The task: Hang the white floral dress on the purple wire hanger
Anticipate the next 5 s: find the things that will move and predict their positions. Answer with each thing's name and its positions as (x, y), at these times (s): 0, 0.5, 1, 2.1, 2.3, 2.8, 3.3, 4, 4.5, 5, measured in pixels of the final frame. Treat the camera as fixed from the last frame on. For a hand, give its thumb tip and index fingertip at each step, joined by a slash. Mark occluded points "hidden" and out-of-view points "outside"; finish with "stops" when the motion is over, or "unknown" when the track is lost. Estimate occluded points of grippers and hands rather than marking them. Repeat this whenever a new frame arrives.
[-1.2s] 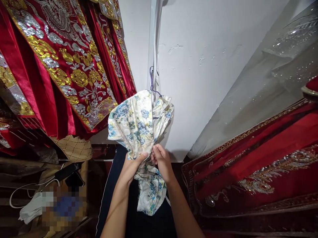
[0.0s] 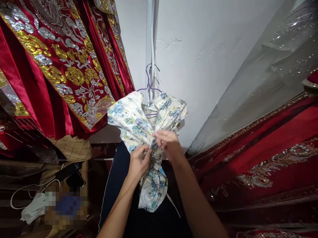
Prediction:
white floral dress: (149, 138) (150, 139) (147, 143) (152, 151) (151, 153) (149, 150) (145, 147) (154, 138) (151, 138) (157, 136)
purple wire hanger: (149, 91) (149, 91) (149, 91) (149, 91) (149, 91) (149, 91) (155, 100) (151, 90) (150, 89) (138, 84)
left hand: (151, 151)/(152, 154) (146, 111)/(147, 102) (95, 108)/(105, 113) (135, 141)/(129, 144) (127, 143)/(120, 144) (117, 122)/(117, 119) (120, 113)/(124, 111) (121, 95)/(120, 95) (124, 101)/(121, 107) (133, 80)/(133, 80)
right hand: (154, 131)/(153, 136) (151, 99)/(151, 105) (150, 133)/(152, 138) (165, 110)/(160, 107) (169, 115)/(166, 117) (175, 116)/(172, 118) (170, 122)/(166, 122) (193, 105)/(188, 107) unknown

